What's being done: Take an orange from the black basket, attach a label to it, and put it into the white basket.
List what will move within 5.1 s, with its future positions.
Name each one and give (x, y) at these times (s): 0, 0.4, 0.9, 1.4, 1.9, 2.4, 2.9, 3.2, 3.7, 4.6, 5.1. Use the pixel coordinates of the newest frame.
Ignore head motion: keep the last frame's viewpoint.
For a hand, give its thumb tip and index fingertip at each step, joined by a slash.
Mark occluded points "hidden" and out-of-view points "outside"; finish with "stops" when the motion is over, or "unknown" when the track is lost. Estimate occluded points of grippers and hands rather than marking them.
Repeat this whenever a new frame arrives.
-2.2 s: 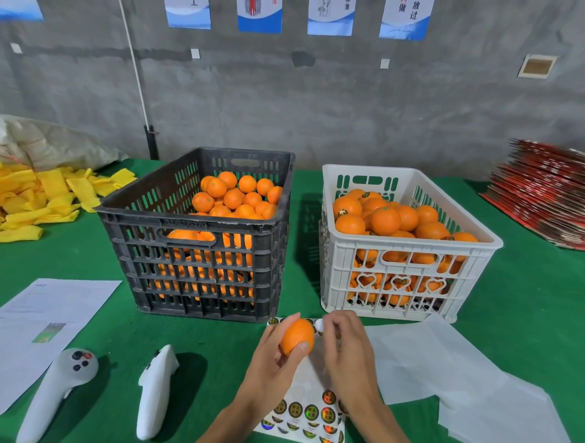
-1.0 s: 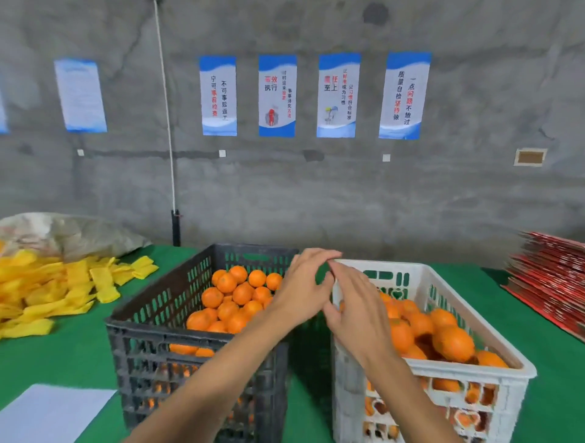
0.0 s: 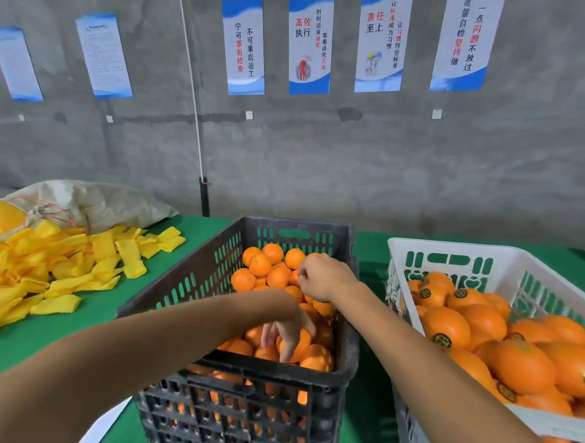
orange: (292, 344) (307, 277) outside outside outside outside (515, 317) hidden hidden hidden hidden
orange: hidden hidden hidden hidden hidden hidden hidden hidden (275, 318) (382, 317) outside
left hand: (288, 362)/(300, 332) (315, 306)/(324, 267) outside/(420, 391) outside outside outside (496, 317)/(514, 247) (365, 285)/(371, 235) (289, 320)/(283, 292) (421, 355)/(378, 278) outside
right hand: (305, 275)/(311, 283) (318, 256)/(313, 251) outside/(433, 406) outside outside outside (526, 304)/(528, 274) (378, 274)/(369, 249) (314, 251)/(315, 239) (423, 315)/(408, 274) outside

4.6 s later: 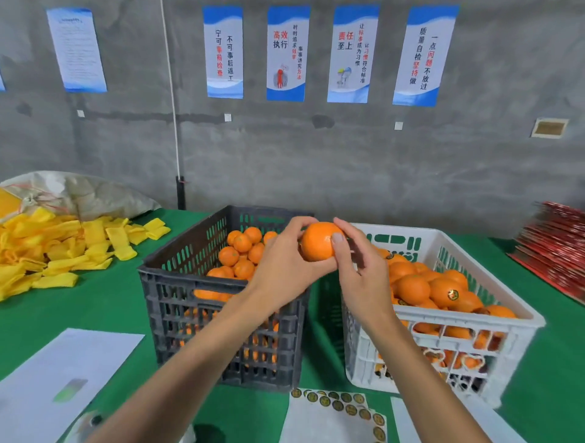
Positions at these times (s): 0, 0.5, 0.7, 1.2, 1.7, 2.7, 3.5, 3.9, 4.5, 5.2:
orange: (321, 242) (324, 402) (319, 408) (323, 411) (322, 412) (397, 250) hidden hidden hidden hidden
orange: hidden hidden hidden hidden hidden hidden hidden (287, 230) (339, 367) (321, 415)
white sticker sheet: (334, 420) (334, 420) outside outside outside outside outside outside outside outside
left hand: (339, 259)/(320, 224) (347, 415)/(319, 377) (340, 417)/(311, 383) (346, 420)/(315, 389) (346, 423)/(314, 390) (387, 245)/(396, 217) unknown
right hand: (339, 236)/(335, 220) (365, 413)/(356, 401) outside/(353, 427) outside/(348, 426) (359, 428)/(352, 440) (394, 230)/(399, 215) (283, 222)/(285, 215) (290, 218)/(292, 210) (346, 369)/(344, 342) outside

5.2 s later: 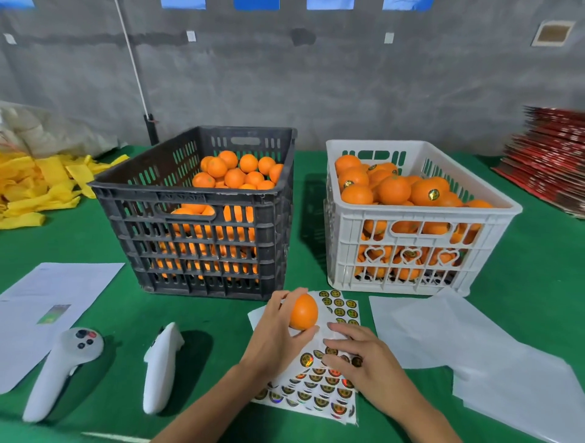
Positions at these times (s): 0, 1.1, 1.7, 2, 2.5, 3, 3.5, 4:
white sticker sheet: (297, 340) (293, 340) (290, 336) (288, 331) (282, 335) (282, 336) (281, 340) (282, 332)
left hand: (318, 326)/(306, 288) (317, 325)/(304, 287) (315, 322)/(303, 287) (315, 322)/(302, 286) (307, 323)/(292, 288) stops
right hand: (324, 359)/(320, 338) (314, 360)/(315, 352) (290, 372)/(295, 352) (295, 369)/(296, 354) (296, 364)/(305, 351) (298, 365)/(305, 357) (301, 360)/(300, 358) (315, 340)/(312, 348)

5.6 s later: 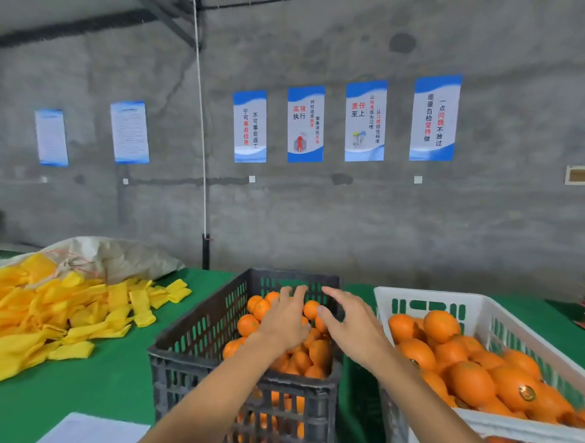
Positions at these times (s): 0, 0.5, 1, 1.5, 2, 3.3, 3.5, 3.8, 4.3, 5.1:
orange: hidden (262, 315) (321, 279) (368, 438) outside outside (374, 418) (452, 322) (469, 341) (469, 341)
left hand: (306, 325)/(303, 287) (269, 316)/(269, 298) (320, 289)/(322, 266) outside/(382, 428) outside outside outside/(388, 391) (441, 354)/(468, 308) (301, 300)/(304, 278) (279, 319)/(289, 304)
right hand: (322, 323)/(324, 298) (293, 298)/(298, 284) (313, 272)/(319, 259) outside/(375, 426) outside outside outside/(383, 419) (456, 332)/(477, 313) (330, 295)/(332, 282) (305, 287)/(306, 281)

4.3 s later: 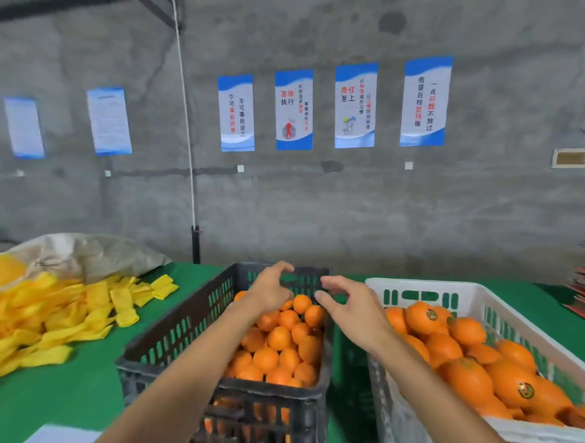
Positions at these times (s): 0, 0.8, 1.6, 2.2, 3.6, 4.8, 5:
orange: hidden (267, 317) (365, 412) outside outside (476, 333) (476, 333)
left hand: (288, 297)/(291, 273) (266, 316)/(278, 300) outside/(384, 419) outside outside (267, 308)/(264, 283) (271, 316)/(267, 301)
right hand: (317, 293)/(319, 278) (292, 282)/(294, 275) outside/(383, 417) outside outside (296, 283)/(293, 276) (296, 272)/(294, 270)

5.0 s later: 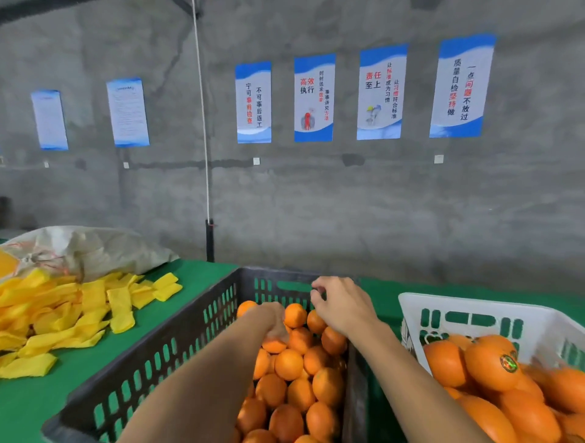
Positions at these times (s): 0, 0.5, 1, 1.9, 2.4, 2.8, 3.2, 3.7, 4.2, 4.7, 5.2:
orange: (275, 338) (277, 327) outside outside outside outside outside (561, 387) stops
orange: hidden hidden hidden hidden hidden hidden hidden hidden hidden (238, 340) (280, 310)
left hand: (282, 338)/(278, 318) (283, 348)/(282, 314) outside outside outside outside outside (485, 357)/(485, 329) (226, 352)/(230, 332) (241, 357)/(252, 327) (285, 329)/(295, 298)
right hand: (314, 288)/(312, 284) (305, 312)/(304, 301) outside outside outside outside outside (521, 358)/(488, 330) (267, 325)/(272, 308) (278, 303)/(279, 291) (291, 299)/(302, 282)

